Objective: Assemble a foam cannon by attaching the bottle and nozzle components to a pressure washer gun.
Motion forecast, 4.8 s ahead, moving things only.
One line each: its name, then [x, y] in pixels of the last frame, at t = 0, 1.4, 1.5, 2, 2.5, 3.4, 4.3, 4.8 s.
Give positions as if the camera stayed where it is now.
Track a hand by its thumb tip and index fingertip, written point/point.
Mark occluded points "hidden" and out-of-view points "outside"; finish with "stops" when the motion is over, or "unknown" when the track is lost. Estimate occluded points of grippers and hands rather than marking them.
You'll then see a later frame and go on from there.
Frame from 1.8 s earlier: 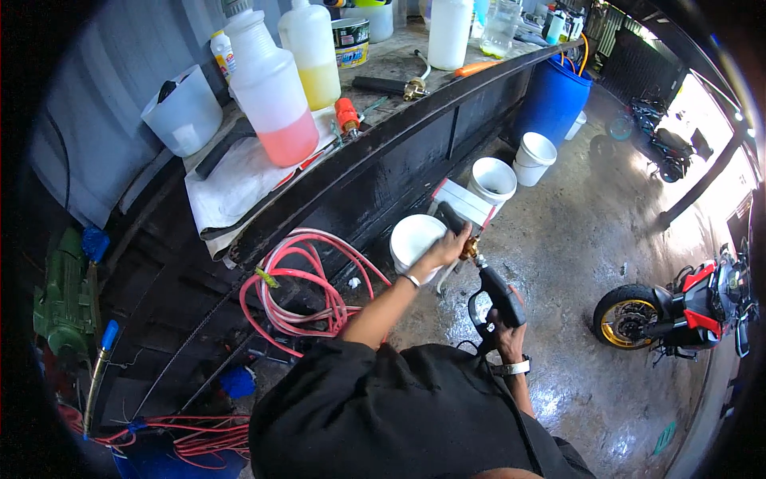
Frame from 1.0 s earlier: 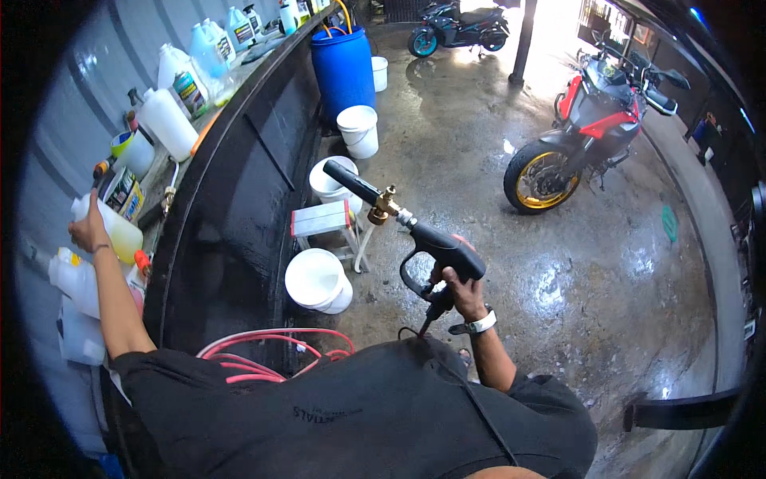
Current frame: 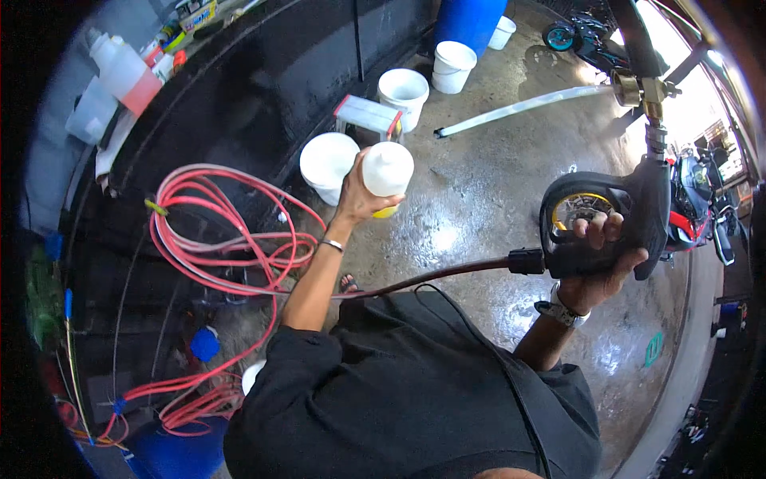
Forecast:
black pressure washer gun with brass foam nozzle: [640, 186] [435, 201] [431, 206] [442, 210] [449, 222] [421, 243] [386, 301] [402, 295]
translucent foam bottle with yellow soap: [387, 176] [395, 212] [394, 215] [401, 216] [407, 227] [398, 222] [399, 283] [411, 277]
left hand: [403, 198]/[377, 147] [412, 226]/[381, 194] [410, 229]/[379, 199] [416, 234]/[387, 200] [422, 245]/[396, 210] [432, 258]/[422, 222] [400, 303]/[403, 261] [405, 297]/[406, 252]
right hand: [647, 262]/[618, 222] [443, 232]/[454, 206] [438, 232]/[449, 208] [446, 237]/[455, 222] [455, 249]/[458, 244] [425, 271]/[436, 235] [378, 292]/[395, 268] [398, 269]/[411, 262]

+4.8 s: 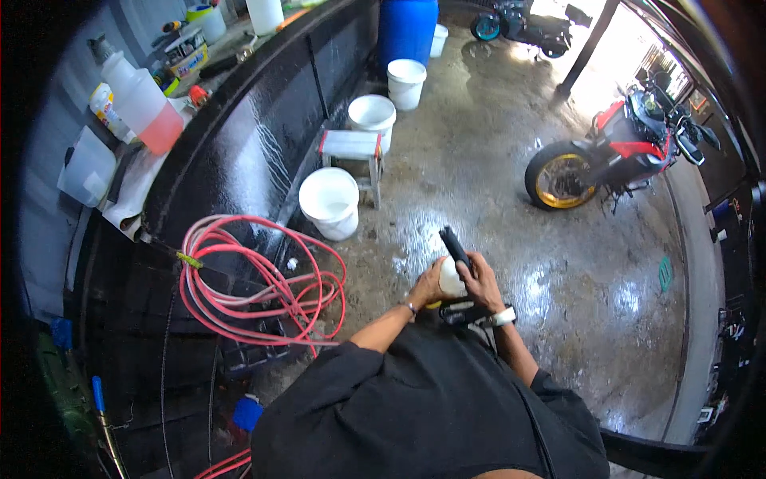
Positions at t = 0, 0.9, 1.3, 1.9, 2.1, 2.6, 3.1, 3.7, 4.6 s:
black pressure washer gun with brass foam nozzle: [467, 287] [461, 296] [465, 296] [463, 295] [470, 305] [461, 285] [504, 262] [502, 229] [542, 193]
translucent foam bottle with yellow soap: [450, 279] [446, 281] [450, 283] [448, 282] [448, 286] [439, 263] [460, 228] [450, 212] [487, 197]
left hand: [459, 294]/[446, 255] [455, 299]/[439, 259] [456, 301]/[444, 260] [455, 300]/[443, 263] [452, 303]/[447, 267] [446, 280]/[435, 245] [466, 247]/[461, 199] [455, 232]/[461, 180] [486, 217]/[504, 147]
right hand: [458, 265]/[463, 257] [460, 285]/[459, 273] [464, 287]/[463, 276] [468, 289]/[461, 279] [461, 309]/[468, 277] [470, 269]/[478, 250] [495, 233]/[496, 226] [484, 200]/[486, 189] [545, 171]/[529, 136]

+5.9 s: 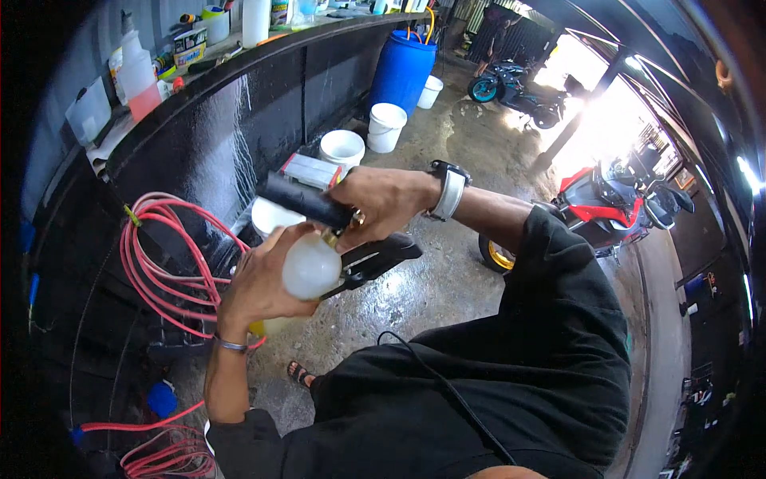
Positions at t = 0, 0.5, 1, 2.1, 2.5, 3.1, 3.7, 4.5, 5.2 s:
black pressure washer gun with brass foam nozzle: [364, 247] [372, 250] [323, 245] [285, 392] [286, 399] [286, 407] [283, 418] [129, 393] [142, 444]
translucent foam bottle with yellow soap: [305, 273] [287, 248] [265, 256] [249, 356] [250, 365] [250, 376] [236, 374] [212, 345] [266, 364]
left hand: [312, 305]/[314, 233] [306, 263]/[268, 213] [288, 267]/[230, 214] [265, 394]/[217, 336] [254, 401]/[221, 341] [215, 381]/[226, 341] [238, 405]/[190, 358] [92, 308]/[102, 268] [111, 372]/[121, 291]
right hand: [345, 249]/[336, 221] [388, 205]/[317, 179] [332, 295]/[313, 271] [312, 378]/[292, 370] [314, 388]/[293, 372] [303, 396]/[289, 375] [300, 382]/[266, 384] [271, 377]/[298, 320] [320, 394]/[309, 330]

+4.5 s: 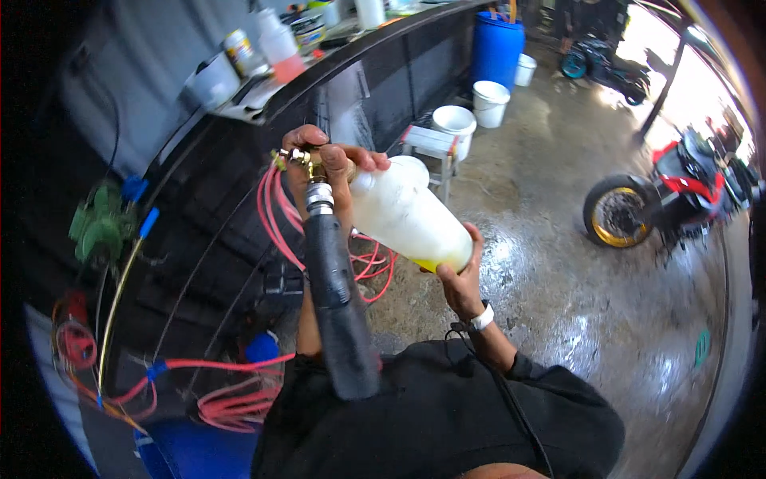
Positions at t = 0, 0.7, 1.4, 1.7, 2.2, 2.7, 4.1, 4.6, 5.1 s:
black pressure washer gun with brass foam nozzle: [326, 245] [367, 253] [467, 216] [470, 221] [472, 201] [464, 200] [477, 194] [468, 200] [470, 205]
translucent foam bottle with yellow soap: [409, 219] [461, 227] [512, 203] [509, 205] [509, 199] [505, 196] [531, 193] [531, 199] [518, 197]
left hand: [333, 152]/[329, 140] [377, 173]/[372, 142] [478, 140]/[454, 119] [486, 145]/[468, 122] [486, 138]/[460, 120] [479, 129]/[459, 113] [492, 126]/[475, 110] [484, 139]/[467, 119] [487, 140]/[468, 121]
right hand: [440, 266]/[460, 227] [484, 276]/[473, 230] [538, 239]/[502, 216] [519, 265]/[519, 210] [529, 232]/[513, 203] [541, 208]/[493, 215] [538, 255]/[542, 198] [554, 254]/[544, 198] [554, 215]/[510, 216]

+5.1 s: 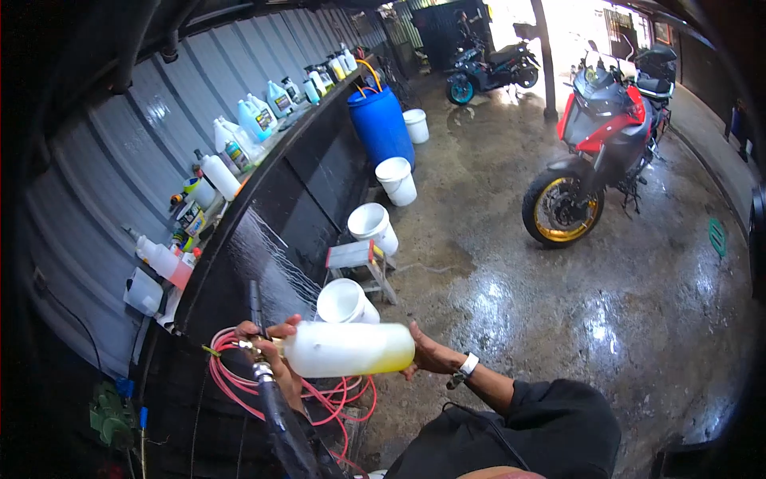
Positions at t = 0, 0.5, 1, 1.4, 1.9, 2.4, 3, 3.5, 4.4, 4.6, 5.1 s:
black pressure washer gun with brass foam nozzle: [272, 401] [269, 403] [276, 400] [267, 397] [274, 400] [271, 403] [285, 401] [288, 394] [406, 452] [413, 455] [454, 423]
translucent foam bottle with yellow soap: [348, 348] [351, 352] [354, 351] [354, 349] [349, 351] [343, 345] [345, 346] [359, 343] [382, 429] [384, 449] [437, 437]
left hand: [259, 349]/[255, 326] [259, 351]/[258, 330] [269, 353]/[267, 325] [259, 349]/[260, 324] [264, 354]/[261, 323] [259, 346]/[257, 316] [264, 344]/[258, 318] [273, 341]/[269, 323] [375, 403]/[357, 401] [381, 416]/[363, 414] [433, 413]/[412, 398]
right hand: [415, 329]/[384, 342] [407, 383]/[393, 324] [422, 332]/[388, 335] [416, 373]/[393, 332] [411, 326]/[381, 335] [426, 306]/[383, 338] [399, 364]/[381, 329] [389, 372]/[398, 317] outside/[421, 442] outside/[427, 453] [462, 443]/[463, 418]

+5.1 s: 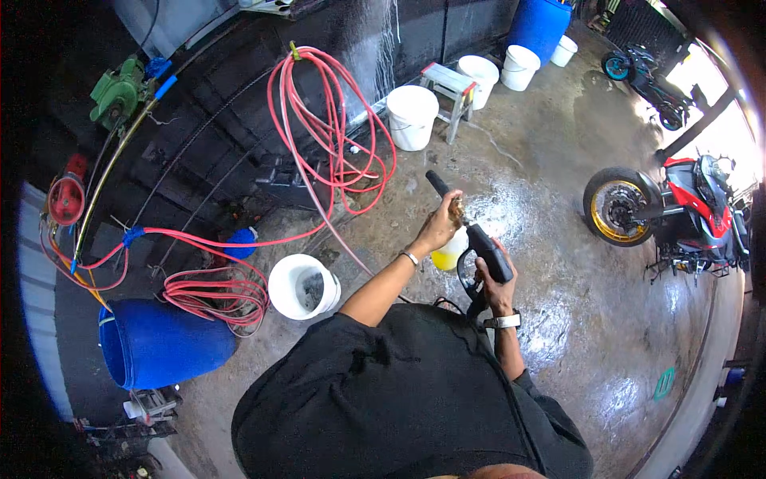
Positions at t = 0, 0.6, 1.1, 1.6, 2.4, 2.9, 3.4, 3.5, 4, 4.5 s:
black pressure washer gun with brass foam nozzle: [479, 241] [535, 209] [515, 177] [500, 155] [518, 144] stops
translucent foam bottle with yellow soap: [449, 245] [499, 201] [475, 165] [460, 141] [494, 131] [490, 130] [487, 135] [489, 133] [488, 130] [482, 138]
left hand: [463, 221]/[459, 192] [498, 157]/[501, 163] [481, 121]/[489, 136] [458, 99]/[477, 107] [472, 92]/[479, 101] [476, 96]/[488, 103] [480, 98]/[486, 102] [478, 96]/[488, 102] [484, 93]/[493, 109] [478, 95]/[486, 106]
right hand: [476, 262]/[491, 241] [535, 230]/[546, 213] [521, 198]/[532, 185] [501, 178]/[517, 161] [523, 161]/[533, 140] [525, 164]/[533, 147] [524, 169]/[533, 153] stops

